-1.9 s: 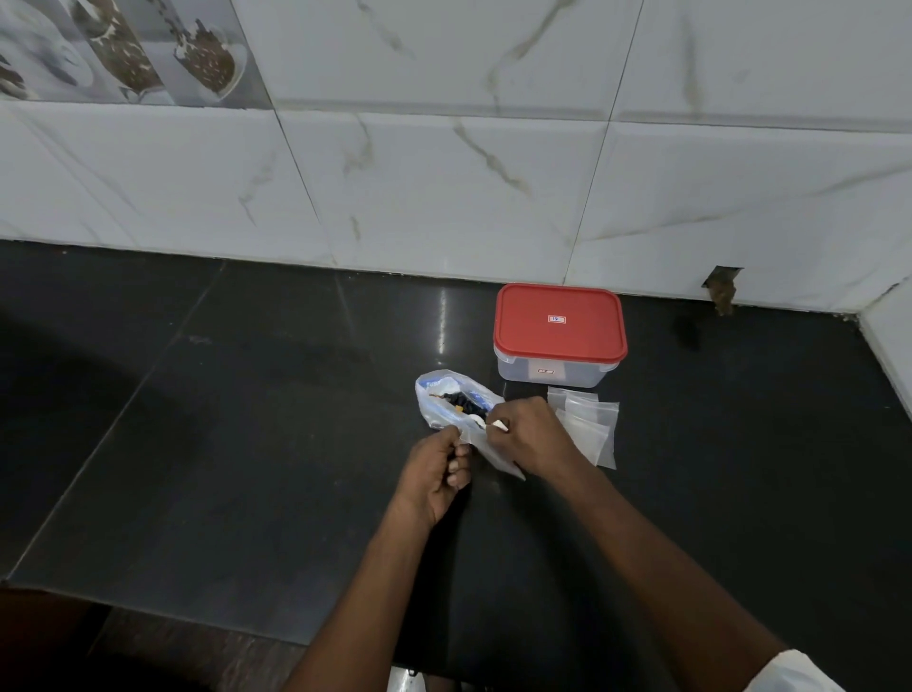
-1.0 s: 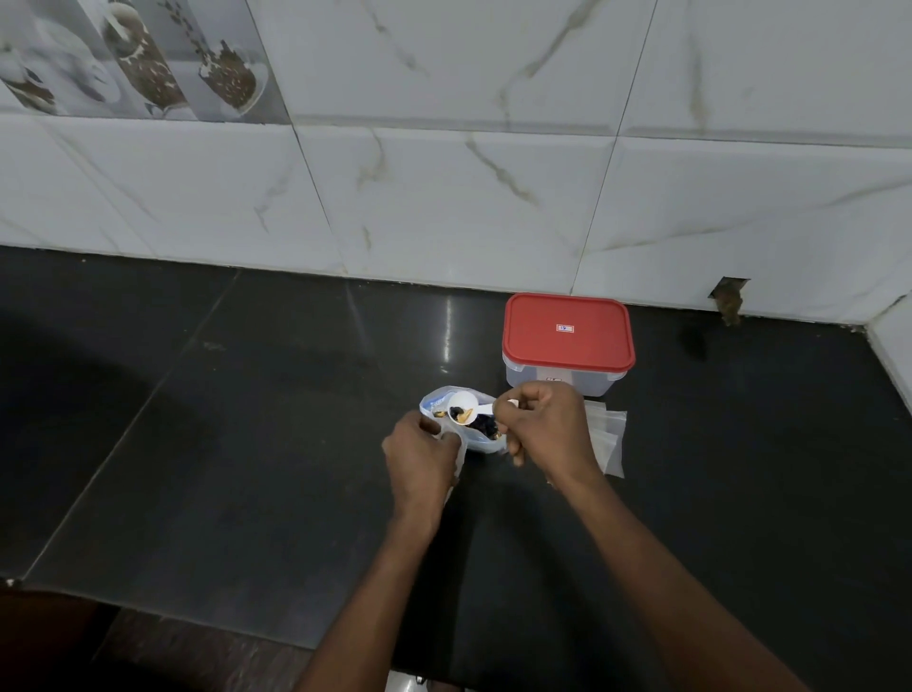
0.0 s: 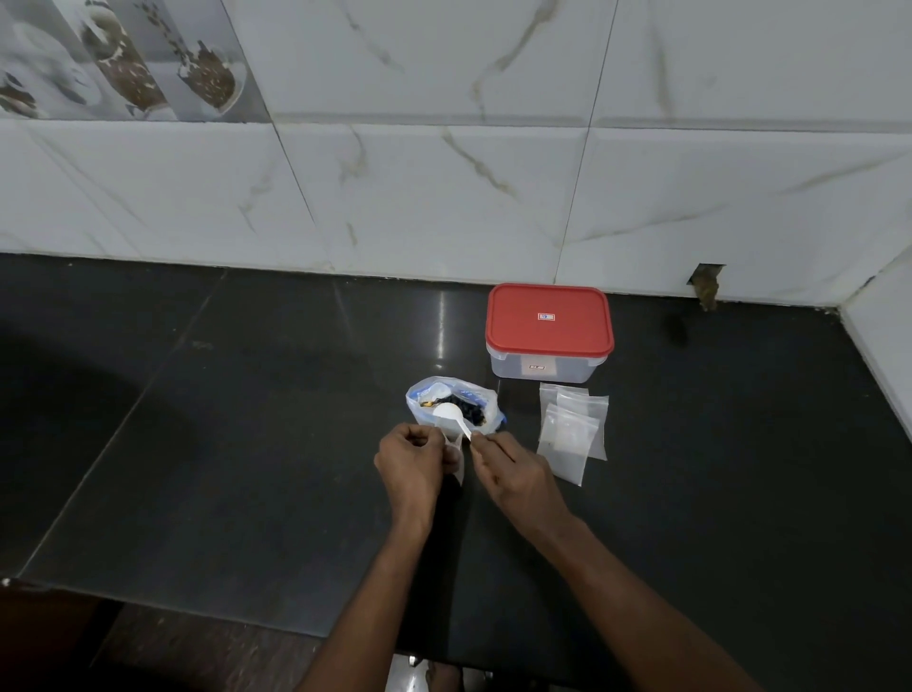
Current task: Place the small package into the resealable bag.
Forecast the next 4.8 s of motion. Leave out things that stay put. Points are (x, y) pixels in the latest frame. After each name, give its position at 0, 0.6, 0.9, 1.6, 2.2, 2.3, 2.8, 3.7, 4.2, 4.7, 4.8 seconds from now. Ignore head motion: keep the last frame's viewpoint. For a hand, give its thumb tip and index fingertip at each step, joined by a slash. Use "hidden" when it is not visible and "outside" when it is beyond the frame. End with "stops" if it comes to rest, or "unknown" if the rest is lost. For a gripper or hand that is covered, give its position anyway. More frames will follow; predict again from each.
white plastic scoop: (453, 417) (455, 400) (455, 399) (453, 401) (455, 413) (461, 414) (466, 415) (474, 413) (470, 413) (482, 406) (482, 415)
left hand: (434, 439)/(439, 435) (445, 450)/(451, 410) (448, 452)/(453, 439) (448, 450)/(460, 439) (452, 447)/(465, 437) (454, 446)/(468, 437) (458, 449)/(470, 433) (446, 423)/(458, 428) (445, 423)/(453, 425) (440, 437)/(448, 434) (439, 437)/(445, 434)
right hand: (483, 445)/(478, 435) (474, 405)/(472, 401) (479, 413)/(476, 408) (475, 414)/(471, 410) (478, 417)/(476, 416) (481, 416)/(481, 416) (488, 416)/(485, 419) (498, 423)/(492, 431) (499, 445)/(493, 429) (496, 419)/(498, 414) (486, 421)/(498, 416)

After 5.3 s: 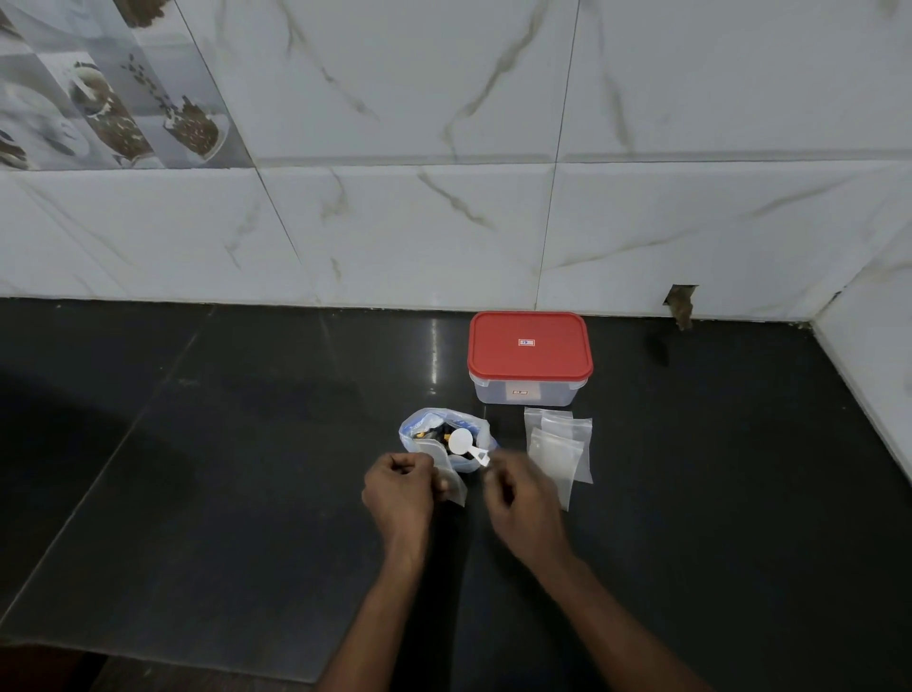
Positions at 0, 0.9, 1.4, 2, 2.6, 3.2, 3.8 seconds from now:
small clear zip bag: (447, 477) (477, 452) (481, 460) (497, 478) (494, 484) (492, 486) (498, 480)
left hand: (422, 468)/(428, 464) (478, 471)/(476, 452) (467, 446)/(466, 445) (492, 448)/(485, 461) (496, 455)/(499, 454) (489, 458)/(496, 459) (501, 455)/(496, 446)
right hand: (487, 472)/(484, 457) (492, 438)/(491, 434) (487, 461)/(487, 441) (494, 447)/(491, 451) (504, 453)/(500, 458) (499, 457)/(494, 464) (506, 452)/(502, 453)

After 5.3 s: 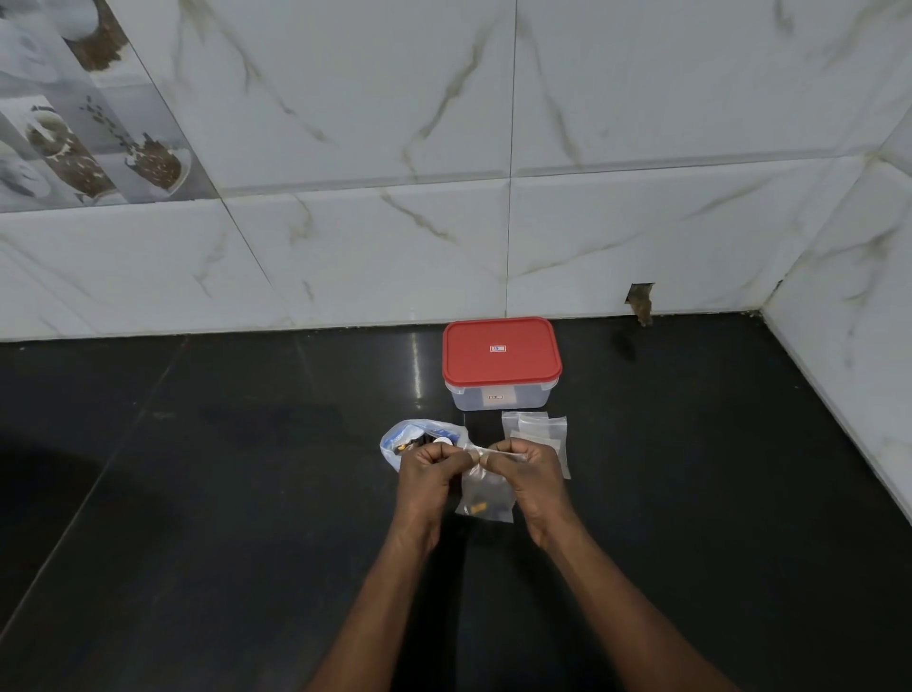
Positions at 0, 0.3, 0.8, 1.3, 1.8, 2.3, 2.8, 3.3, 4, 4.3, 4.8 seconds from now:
small clear zip bag: (487, 487) (480, 474) (477, 473) (537, 432) (475, 428) (483, 439) (474, 434) (482, 435) (469, 442) stops
small clear zip bag: (538, 447) (538, 447) (538, 447) (538, 447) (538, 447) (538, 447) (538, 447) (538, 447) (543, 444) (544, 438) (479, 446)
left hand: (472, 459)/(474, 463) (461, 451)/(461, 456) (462, 454)/(465, 456) (396, 445)/(383, 466) (385, 454)/(385, 466) (387, 454)/(387, 469) (388, 456)/(389, 467) (385, 458)/(384, 465) (370, 472)/(352, 476) (406, 474)/(395, 476) (483, 420)/(485, 435)
right hand: (481, 458)/(481, 461) (488, 449)/(486, 454) (481, 470)/(477, 461) (547, 441)/(539, 435) (496, 435)/(495, 436) (508, 448)/(501, 450) (490, 455)/(498, 430) (484, 514)/(485, 474) (542, 473)/(581, 457) (553, 460)/(568, 472) (504, 451)/(504, 457)

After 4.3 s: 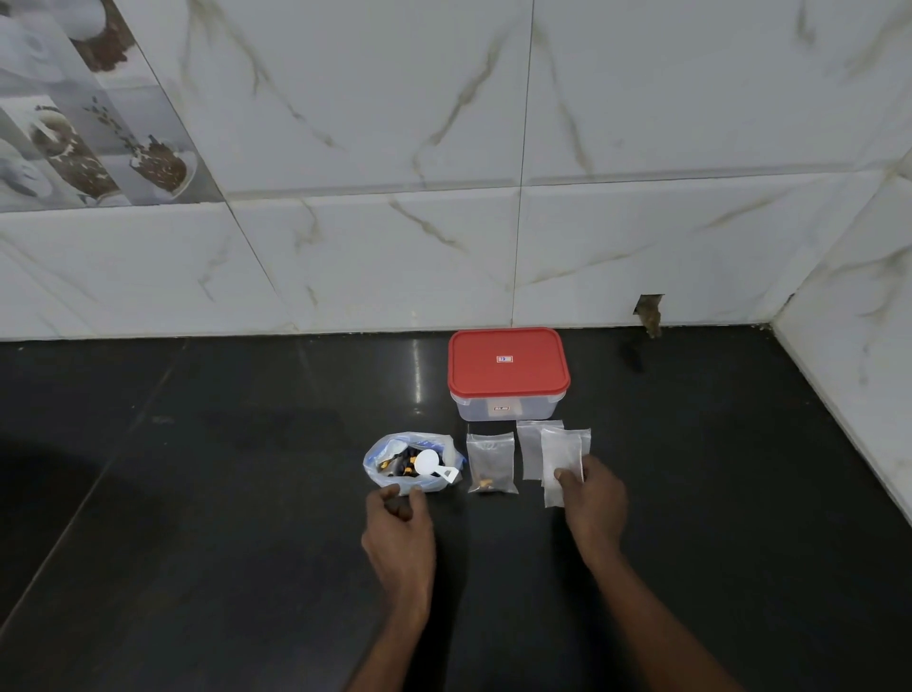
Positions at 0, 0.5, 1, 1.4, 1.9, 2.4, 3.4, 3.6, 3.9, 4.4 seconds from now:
white plastic scoop: (432, 465) (432, 465) (432, 465) (432, 465) (432, 465) (425, 465) (408, 454) (405, 460) (412, 466) (420, 446)
small clear zip bag: (561, 465) (503, 488) (491, 572) (441, 574) (365, 592) (309, 541) (334, 517) (337, 516) (345, 512) (346, 499)
left hand: (410, 488)/(398, 489) (490, 434)/(491, 449) (485, 477)/(487, 466) (457, 484)/(461, 471) (452, 513)/(429, 475) (413, 508)/(396, 485) (419, 503)/(405, 482) (421, 499)/(407, 480) stops
right hand: (559, 475)/(574, 487) (510, 466)/(510, 472) (499, 456)/(494, 472) (486, 469)/(477, 466) (435, 474)/(427, 466) (433, 473)/(455, 473) (442, 483)/(439, 477) (440, 484)/(438, 479) (432, 472)/(435, 468) (447, 442)/(443, 440)

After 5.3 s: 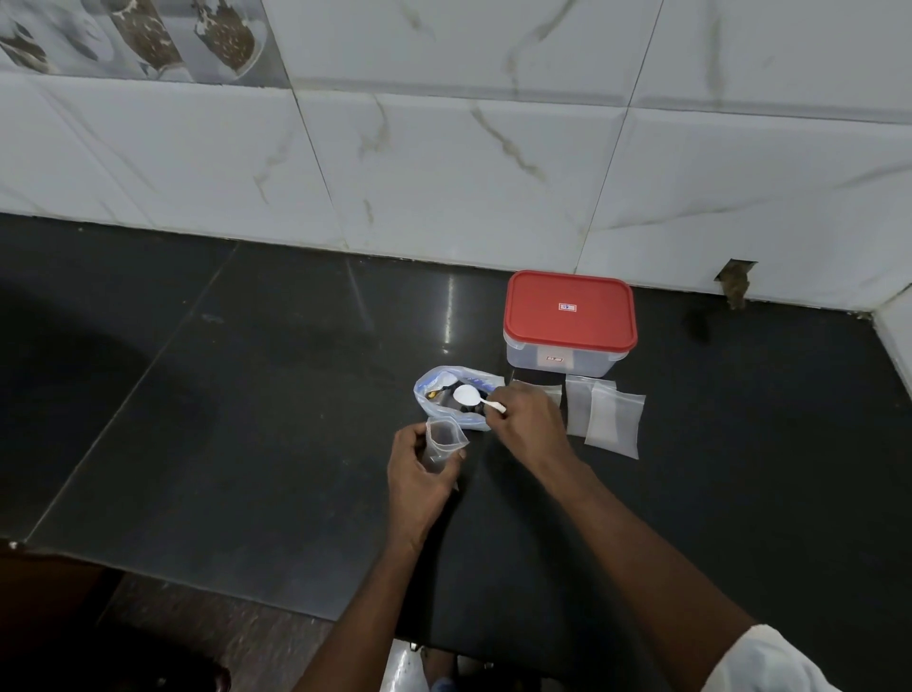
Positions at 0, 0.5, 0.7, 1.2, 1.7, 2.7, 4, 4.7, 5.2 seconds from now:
white plastic scoop: (472, 398) (468, 405) (471, 410) (474, 396) (476, 397) (472, 396) (492, 389) (476, 385) (478, 403)
small clear zip bag: (445, 445) (452, 445) (455, 444) (458, 445) (454, 442) (453, 446) (449, 441) (463, 440) (465, 444)
left hand: (462, 451)/(441, 431) (462, 449)/(460, 432) (466, 446)/(465, 430) (474, 448)/(463, 431) (469, 441)/(454, 424) (473, 450)/(467, 438) (476, 443)/(462, 436) (488, 443)/(474, 435) (486, 449)/(475, 442)
right hand: (494, 406)/(494, 410) (489, 404)/(492, 405) (488, 409)/(485, 407) (501, 398)/(501, 401) (497, 403)/(502, 417) (496, 399)/(494, 404) (515, 414)/(511, 422) (502, 415)/(502, 405) (495, 408)/(496, 408)

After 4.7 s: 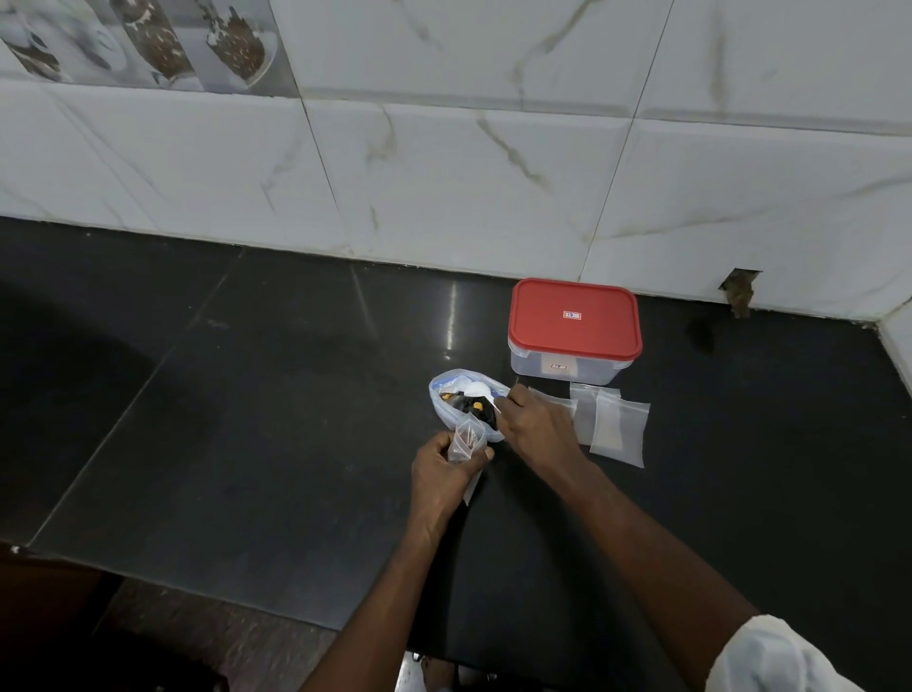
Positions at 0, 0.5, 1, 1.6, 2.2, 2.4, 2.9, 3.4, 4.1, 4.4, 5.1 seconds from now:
white plastic scoop: (480, 392) (482, 411) (493, 399) (473, 409) (491, 408) (494, 408) stops
small clear zip bag: (467, 448) (469, 452) (464, 445) (461, 435) (461, 428) (487, 420) (515, 433) (535, 427) (566, 448) (566, 457) (577, 464)
left hand: (492, 451)/(478, 443) (490, 457)/(479, 450) (493, 447)/(471, 438) (488, 438)/(467, 437) (505, 444)/(466, 409) (516, 445)/(505, 395) (510, 457)/(500, 407) (524, 428)/(526, 419) (546, 422)/(545, 431) (547, 428)/(553, 432) (555, 435)/(558, 440)
right hand: (506, 423)/(506, 413) (499, 416)/(500, 416) (519, 400)/(516, 408) (500, 441)/(496, 426) (508, 396)/(528, 391) (499, 426)/(501, 421) (540, 425)/(544, 391) (557, 443)/(567, 411) (566, 426)/(563, 422) (567, 427)/(562, 427) (572, 436)/(572, 438)

